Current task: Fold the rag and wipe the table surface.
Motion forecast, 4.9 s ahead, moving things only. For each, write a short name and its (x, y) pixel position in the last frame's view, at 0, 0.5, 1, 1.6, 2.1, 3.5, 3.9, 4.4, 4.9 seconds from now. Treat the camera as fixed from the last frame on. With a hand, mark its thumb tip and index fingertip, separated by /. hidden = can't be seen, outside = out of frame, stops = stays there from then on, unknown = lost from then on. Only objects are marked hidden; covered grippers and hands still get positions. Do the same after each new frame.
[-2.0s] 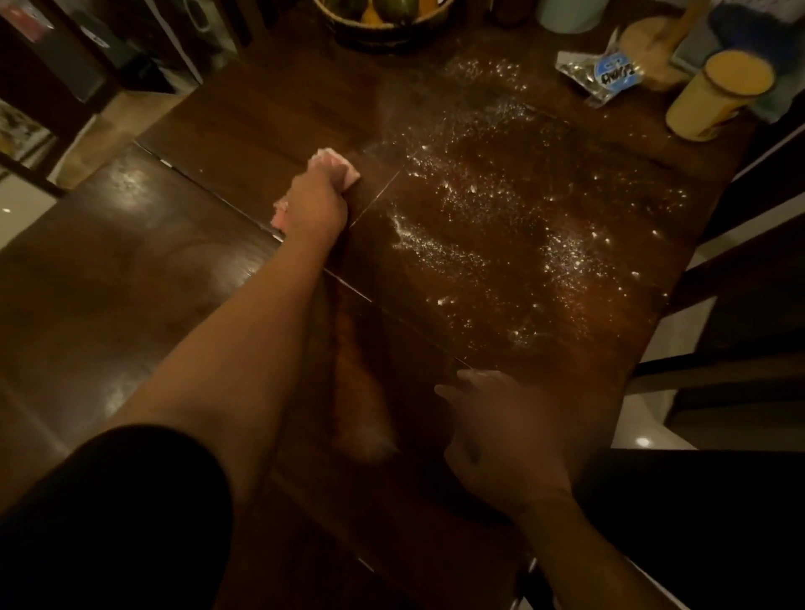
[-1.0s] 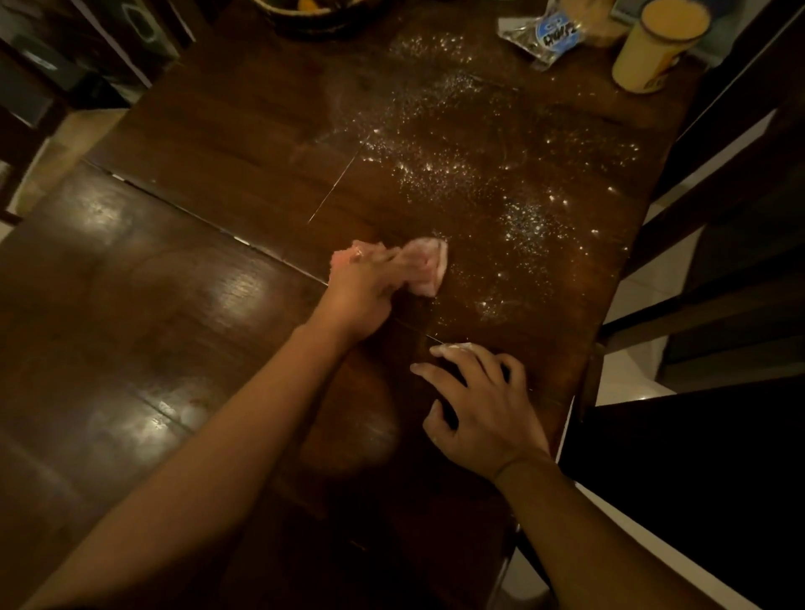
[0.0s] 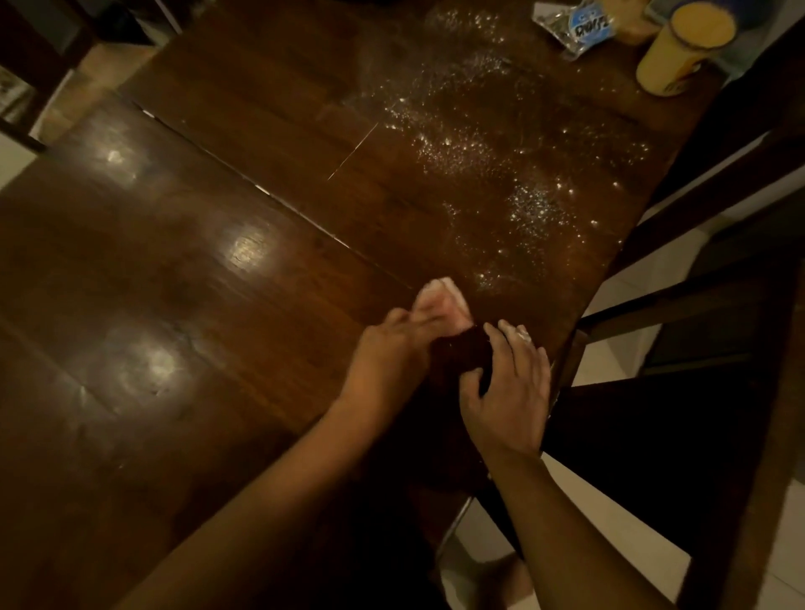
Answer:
pink rag: (434, 313) (347, 361) (411, 344) (400, 418) (357, 448) (493, 328) (533, 260) (492, 205) (512, 203)
left hand: (427, 336)/(459, 311) (338, 400)/(363, 365) (407, 381)/(449, 360) (392, 449)/(434, 447) (361, 473)/(391, 469) (491, 365)/(521, 311) (542, 282)/(553, 229) (511, 220)/(515, 183) (514, 226)/(529, 184)
right hand: (478, 369)/(492, 327) (470, 375)/(472, 325) (490, 369)/(504, 323) (490, 370)/(501, 323) (479, 372)/(490, 322) (721, 355)/(697, 284) (711, 369)/(692, 300) (751, 156)/(733, 121) (745, 142)/(751, 157)

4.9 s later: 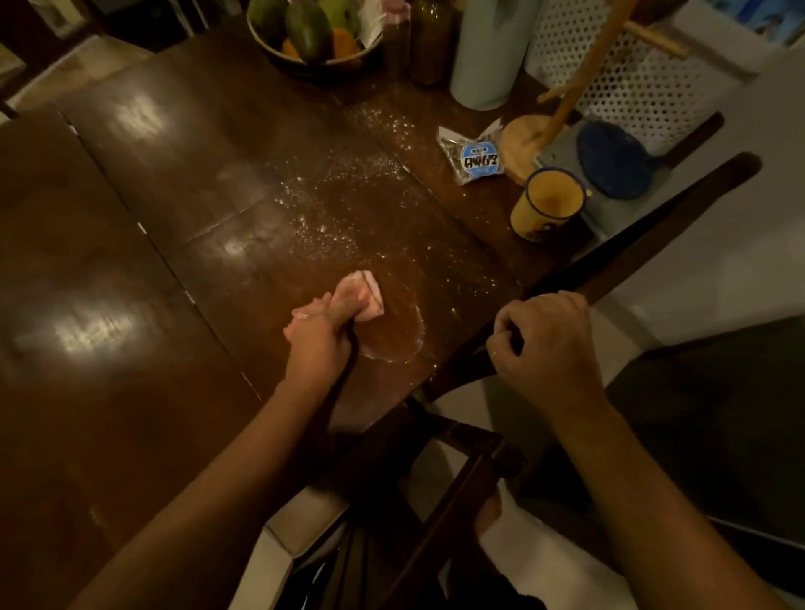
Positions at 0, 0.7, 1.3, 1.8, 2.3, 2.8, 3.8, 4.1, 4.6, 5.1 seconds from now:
pink rag: (342, 306) (377, 326) (412, 312) (454, 252) (425, 262) (410, 274) (460, 249) (440, 230) (425, 215) (393, 152)
left hand: (339, 327)/(363, 293) (360, 344)/(393, 340) (391, 334)/(426, 336) (465, 280)/(497, 255) (437, 283)/(461, 249) (391, 302)/(440, 283) (446, 276)/(460, 279) (345, 280)/(350, 255) (287, 271)/(280, 255) (290, 269)/(281, 256)
right hand: (496, 326)/(505, 339) (505, 323)/(508, 336) (503, 325)/(506, 335) (515, 315)/(523, 323) (529, 312)/(534, 319) (526, 312)/(531, 321) (520, 321)/(529, 326) (441, 277)/(420, 252) (416, 219)/(398, 174) (382, 152)/(358, 131)

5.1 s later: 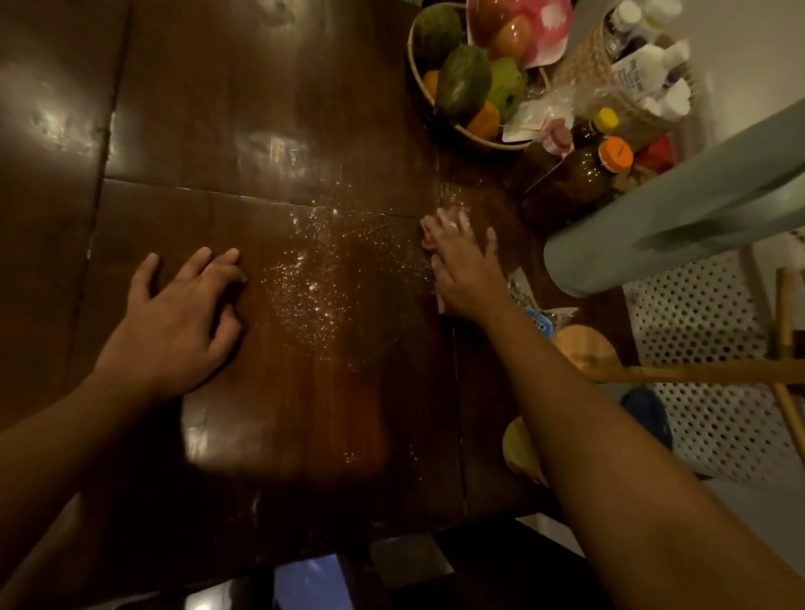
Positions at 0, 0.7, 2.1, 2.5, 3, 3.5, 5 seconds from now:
pink rag: (448, 260) (491, 217) (318, 206) (315, 211) (290, 274) (308, 322) (332, 446)
left hand: (234, 310)/(242, 280) (234, 310)/(242, 281) (232, 310)/(244, 280) (233, 307)/(243, 277) (221, 301)/(225, 253) stops
right hand: (438, 252)/(432, 213) (490, 217)/(483, 183) (310, 224)/(275, 214) (308, 230)/(275, 218) (302, 295)/(245, 290) (335, 343)/(278, 347) (327, 481)/(302, 405)

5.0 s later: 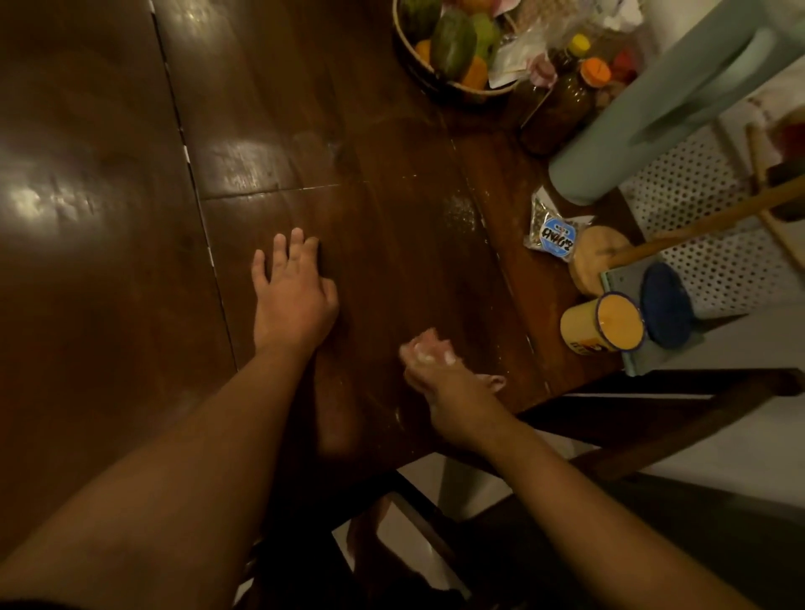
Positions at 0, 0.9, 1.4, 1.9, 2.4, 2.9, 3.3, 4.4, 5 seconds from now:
pink rag: (440, 361) (474, 217) (462, 205) (449, 233) (351, 338) (453, 369) (445, 368) (327, 443) (257, 453)
left hand: (322, 277)/(311, 238) (322, 277)/(313, 236) (326, 278)/(315, 236) (323, 274)/(314, 235) (302, 275)/(309, 241) (287, 352)/(297, 309) (291, 351)/(298, 310) (274, 356)/(290, 321) outside
right hand: (445, 387)/(407, 338) (485, 201)/(483, 181) (461, 198)/(452, 173) (448, 234)/(424, 207) (368, 361)/(324, 340) (448, 374)/(441, 335) (443, 397)/(450, 331) (376, 450)/(298, 453) (305, 459)/(214, 486)

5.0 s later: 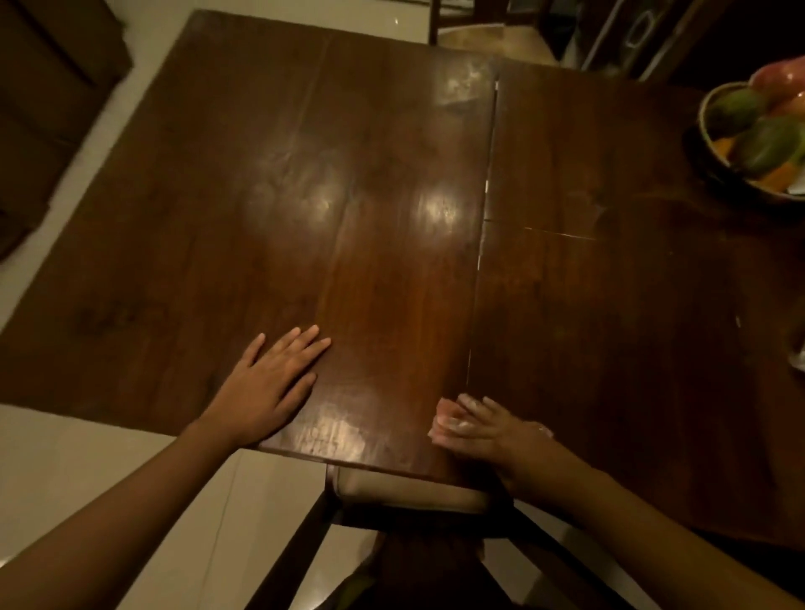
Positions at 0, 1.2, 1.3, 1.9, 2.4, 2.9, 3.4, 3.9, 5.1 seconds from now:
pink rag: (463, 421) (407, 295) (385, 257) (250, 230) (196, 304) (112, 209) (67, 245) (152, 264) (471, 393)
left hand: (312, 374)/(326, 337) (234, 334)/(226, 299) (180, 312)/(177, 278) (102, 288)/(96, 256) (89, 286)/(93, 260) (49, 301)/(49, 274) (49, 303)/(54, 274) (46, 305)/(51, 276) (97, 336)/(130, 302)
right hand: (492, 449)/(430, 428) (413, 313)/(389, 293) (395, 273)/(372, 257) (277, 249)/(229, 231) (228, 318)/(176, 310) (116, 228)/(96, 214) (96, 256)/(51, 253) (172, 277)/(138, 274) (462, 415)/(481, 361)

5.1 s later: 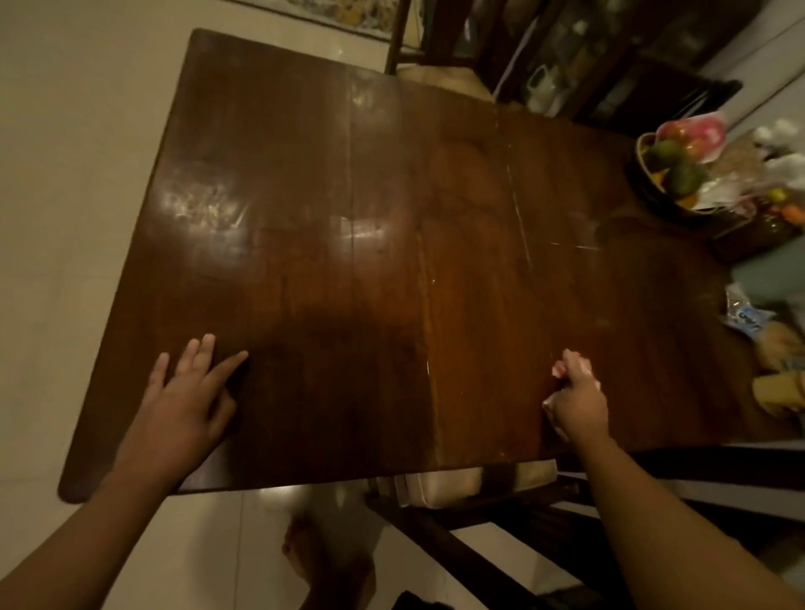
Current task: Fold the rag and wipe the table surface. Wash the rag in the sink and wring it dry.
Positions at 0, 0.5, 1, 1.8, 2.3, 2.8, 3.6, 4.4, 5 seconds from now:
pink rag: (566, 381) (537, 393) (473, 410) (535, 355) (574, 340) (603, 312) (419, 286) (487, 452) outside
left hand: (228, 394)/(239, 352) (234, 405)/(244, 359) (372, 323)/(402, 303) (374, 323)/(401, 304) (377, 321)/(400, 306) (369, 326)/(394, 309) (367, 317)/(388, 301) (367, 313)/(387, 295) (628, 516)/(671, 525)
right hand: (565, 400)/(566, 354) (534, 408)/(519, 373) (474, 439)/(465, 391) (518, 372)/(521, 343) (565, 358)/(564, 328) (591, 310)/(597, 296) (428, 300)/(409, 290) (470, 422)/(493, 427) outside

